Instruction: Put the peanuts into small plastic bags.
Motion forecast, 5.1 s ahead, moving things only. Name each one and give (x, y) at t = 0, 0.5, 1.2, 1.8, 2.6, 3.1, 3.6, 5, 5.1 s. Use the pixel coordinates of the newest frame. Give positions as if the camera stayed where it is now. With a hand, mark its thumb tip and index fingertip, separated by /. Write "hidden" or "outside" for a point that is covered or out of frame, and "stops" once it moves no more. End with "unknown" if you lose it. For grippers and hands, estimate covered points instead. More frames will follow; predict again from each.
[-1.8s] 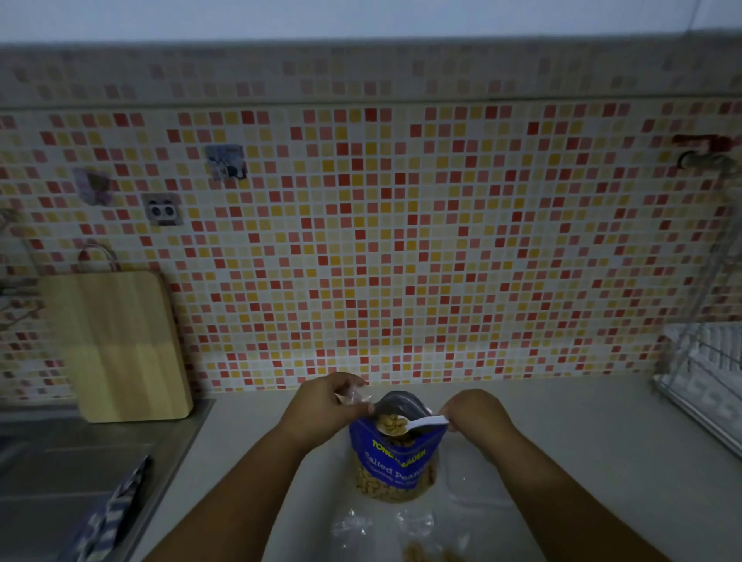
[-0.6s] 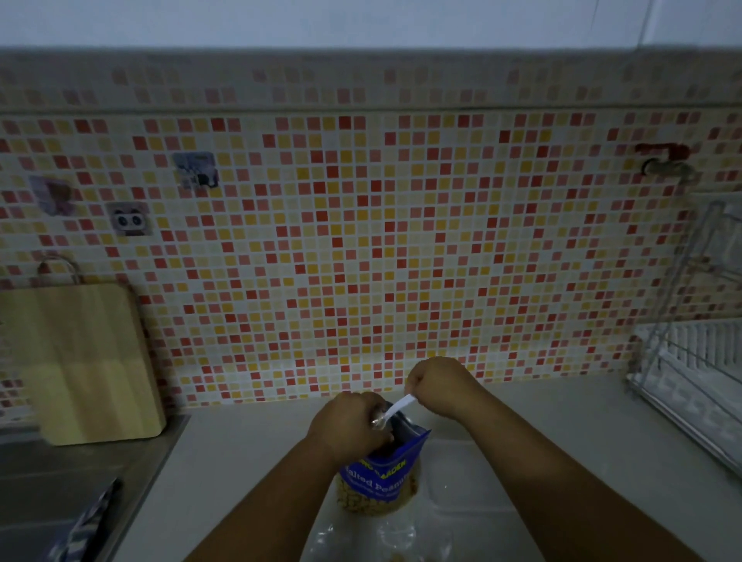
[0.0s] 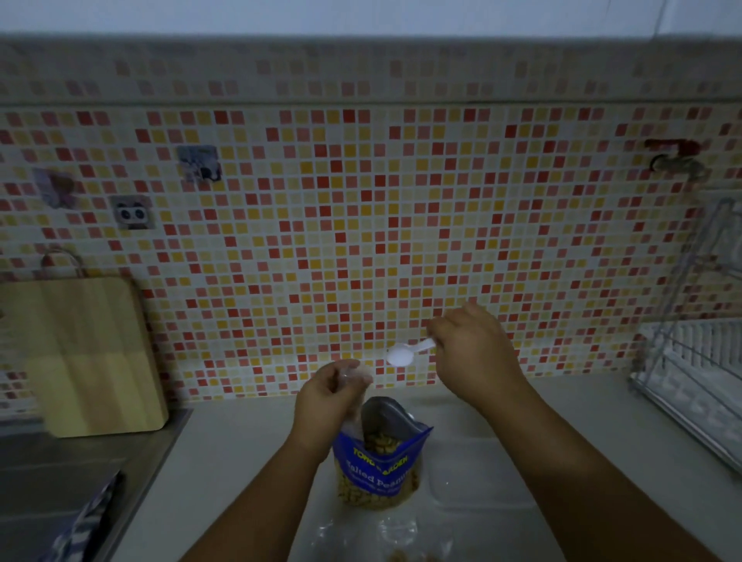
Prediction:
white plastic spoon: (410, 351) (405, 386) (398, 425) (416, 402) (373, 360) (392, 446) (405, 436) stops
small clear plastic bag: (351, 403) (335, 404) (334, 402) (367, 411) (356, 401) (338, 422) (371, 503) (360, 554) (360, 554)
small clear plastic bag: (330, 542) (330, 542) (330, 542) (330, 542) (330, 542) (330, 542) hidden (323, 560) (322, 557)
left hand: (366, 375)/(360, 362) (345, 376)/(346, 362) (349, 397)/(346, 380) (383, 421)/(374, 380) (374, 382)/(366, 369) (349, 393)/(346, 379) (387, 472)/(378, 445) (309, 529)/(303, 546) (309, 537)/(302, 549)
right hand: (447, 353)/(434, 345) (389, 439)/(392, 413) (430, 427)/(436, 432) (463, 400)/(455, 394) (409, 345)/(396, 345) (391, 417)/(390, 406) (376, 482)/(375, 487) (363, 561)/outside (363, 554)/(379, 546)

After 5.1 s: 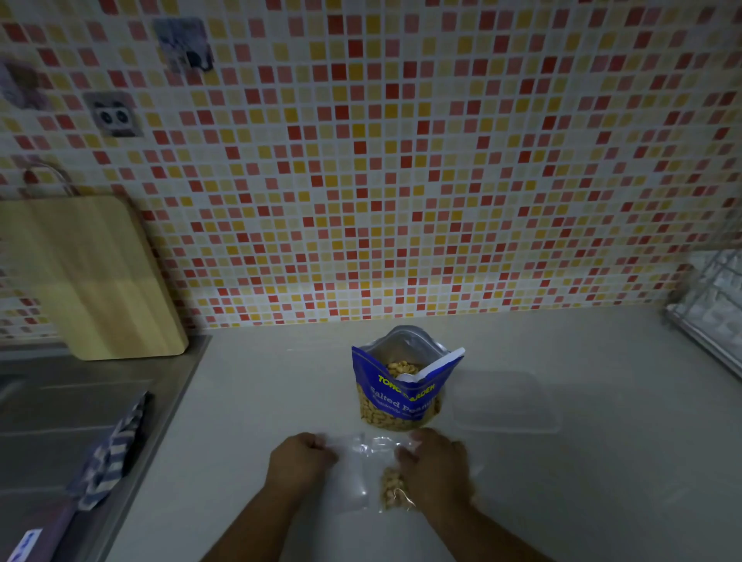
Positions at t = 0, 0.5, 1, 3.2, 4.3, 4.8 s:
white plastic spoon: (431, 366) (431, 366) hidden hidden (439, 339) (431, 337)
small clear plastic bag: (349, 473) (374, 445) (404, 360) (372, 346) (381, 343) (404, 344)
left hand: (335, 455)/(330, 465) (366, 434)/(363, 425) (403, 349)/(389, 362) (391, 347)/(383, 339) (388, 355)/(385, 318) (413, 357)/(408, 326)
right hand: (388, 470)/(403, 463) (393, 415)/(391, 423) (413, 335)/(406, 337) (407, 363)/(406, 356) (479, 346)/(486, 331) (458, 330)/(460, 325)

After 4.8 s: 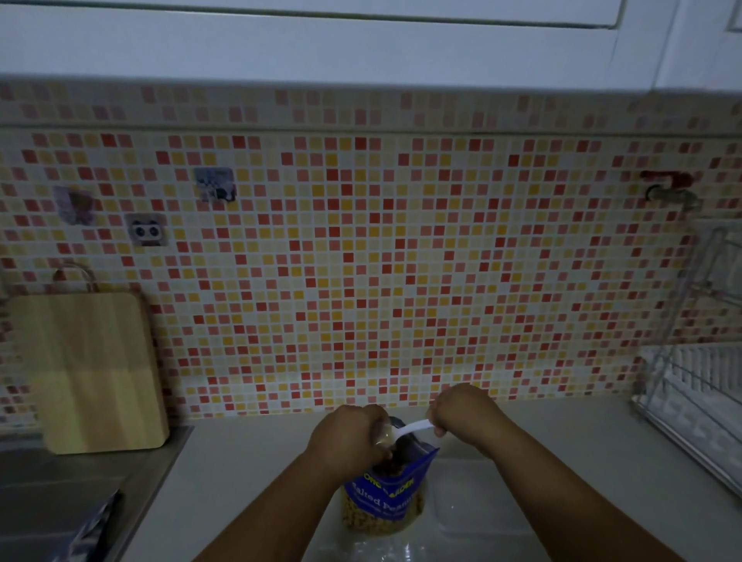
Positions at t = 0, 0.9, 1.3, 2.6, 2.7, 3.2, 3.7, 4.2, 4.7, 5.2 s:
white plastic spoon: (408, 429) (390, 448) (382, 456) (414, 424) (404, 417) (401, 431) (406, 469) stops
small clear plastic bag: (384, 436) (346, 427) (349, 430) (388, 432) (388, 428) (347, 428) (356, 505) outside outside outside
left hand: (391, 449)/(387, 417) (360, 400)/(360, 390) (366, 404)/(365, 394) (399, 444)/(395, 412) (402, 440)/(394, 411) (359, 393)/(355, 388) (375, 447)/(373, 440) (374, 531)/(382, 539) outside/(320, 546) (328, 560)/(324, 561)
right hand: (433, 421)/(436, 416) (390, 456)/(398, 435) (384, 450)/(411, 443) (444, 404)/(446, 410) (424, 395)/(422, 399) (416, 435)/(434, 435) (355, 489)/(366, 480) (396, 548)/outside (419, 553)/outside outside/(427, 542)

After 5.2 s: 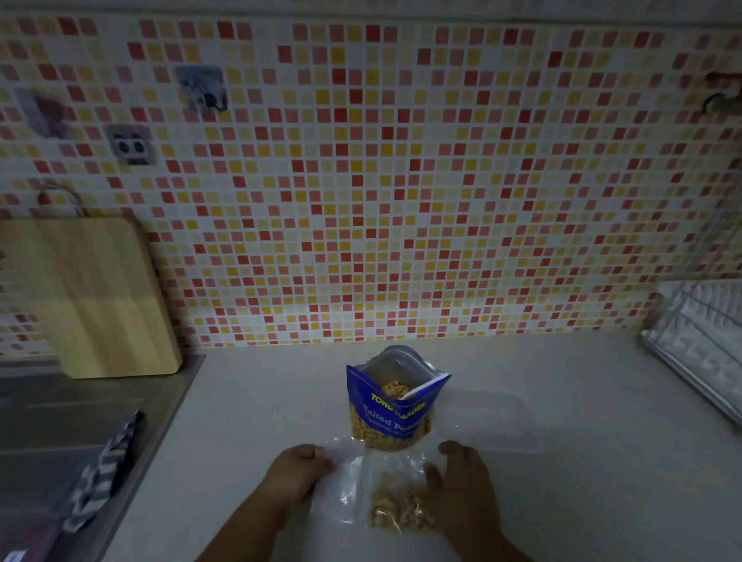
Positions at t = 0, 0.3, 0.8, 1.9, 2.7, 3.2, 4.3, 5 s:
white plastic spoon: (424, 386) (424, 386) (424, 386) (424, 386) (397, 382) hidden (437, 365) (426, 351)
small clear plastic bag: (339, 481) (362, 484) (395, 396) (379, 371) (369, 367) (370, 370) (369, 365) (398, 362)
left hand: (342, 471)/(338, 472) (372, 465)/(368, 460) (389, 389)/(378, 402) (396, 383)/(394, 358) (384, 379)/(381, 358) (385, 379)/(380, 359) (390, 379)/(377, 341) (416, 371)/(406, 347)
right hand: (419, 476)/(434, 457) (382, 445)/(380, 447) (395, 382)/(392, 378) (413, 350)/(407, 361) (411, 362)/(412, 346) (401, 373)/(399, 371) (469, 369)/(475, 365) (434, 336)/(428, 342)

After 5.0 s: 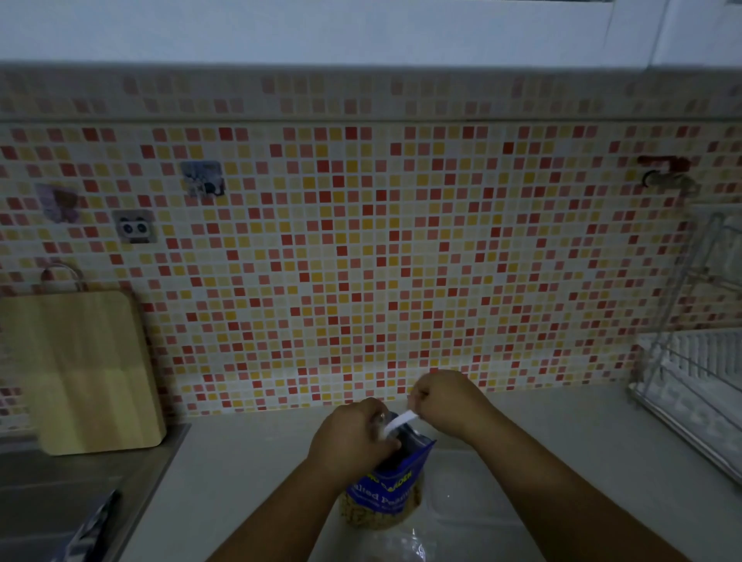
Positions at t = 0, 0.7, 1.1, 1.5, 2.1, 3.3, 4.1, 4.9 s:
white plastic spoon: (399, 422) (391, 460) (378, 457) (395, 444) (419, 411) (393, 462) hidden hidden
small clear plastic bag: (381, 429) (344, 412) (339, 425) (328, 424) (361, 427) (346, 437) (373, 461) (373, 445)
left hand: (399, 438)/(390, 413) (349, 388)/(352, 376) (350, 402)/(349, 394) (342, 400)/(339, 389) (379, 440)/(369, 409) (361, 410)/(353, 398) (352, 422)/(366, 421) (355, 415)/(367, 421)
right hand: (417, 400)/(412, 406) (405, 435)/(406, 427) (373, 457)/(402, 432) (431, 426)/(429, 434) (463, 410)/(467, 406) (403, 437)/(403, 429) (385, 440)/(380, 447) (391, 414)/(385, 422)

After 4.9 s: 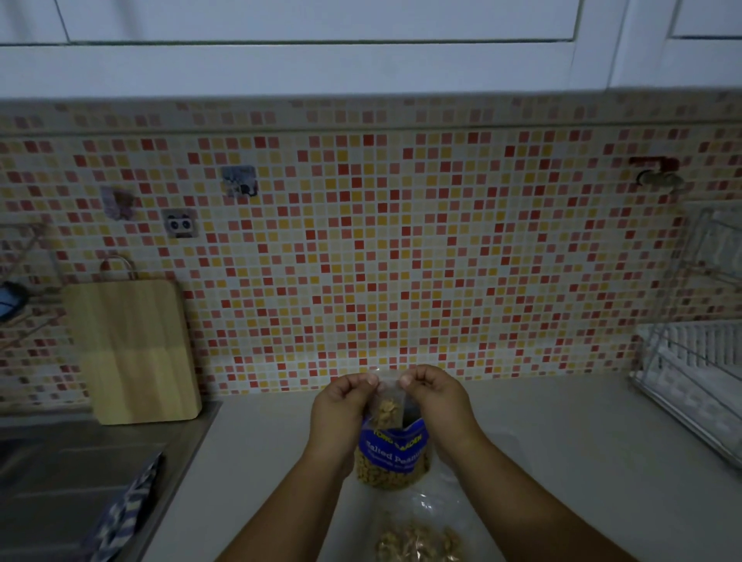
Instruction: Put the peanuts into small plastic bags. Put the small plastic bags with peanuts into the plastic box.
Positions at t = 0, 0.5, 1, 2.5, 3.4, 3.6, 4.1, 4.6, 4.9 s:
small clear plastic bag: (420, 526) (420, 526) (420, 526) (420, 526) (420, 526) (420, 526) (412, 527) (405, 509) (403, 507)
small clear plastic bag: (388, 402) (391, 407) (393, 411) (343, 533) (345, 532) (343, 528) (340, 519) hidden hidden
left hand: (373, 377)/(383, 383) (378, 382)/(388, 387) (383, 381)/(393, 383) (328, 503)/(331, 509) (326, 489)/(322, 489) (376, 501)/(378, 500) (403, 498)/(406, 502) (399, 484)/(403, 487) (397, 478)/(405, 481)
right hand: (404, 377)/(398, 383) (396, 380)/(396, 386) (396, 379)/(392, 385) (360, 506)/(362, 516) (401, 487)/(409, 491) (423, 498)/(444, 496) (418, 511)/(423, 503) (406, 486)/(410, 484) (397, 479)/(402, 478)

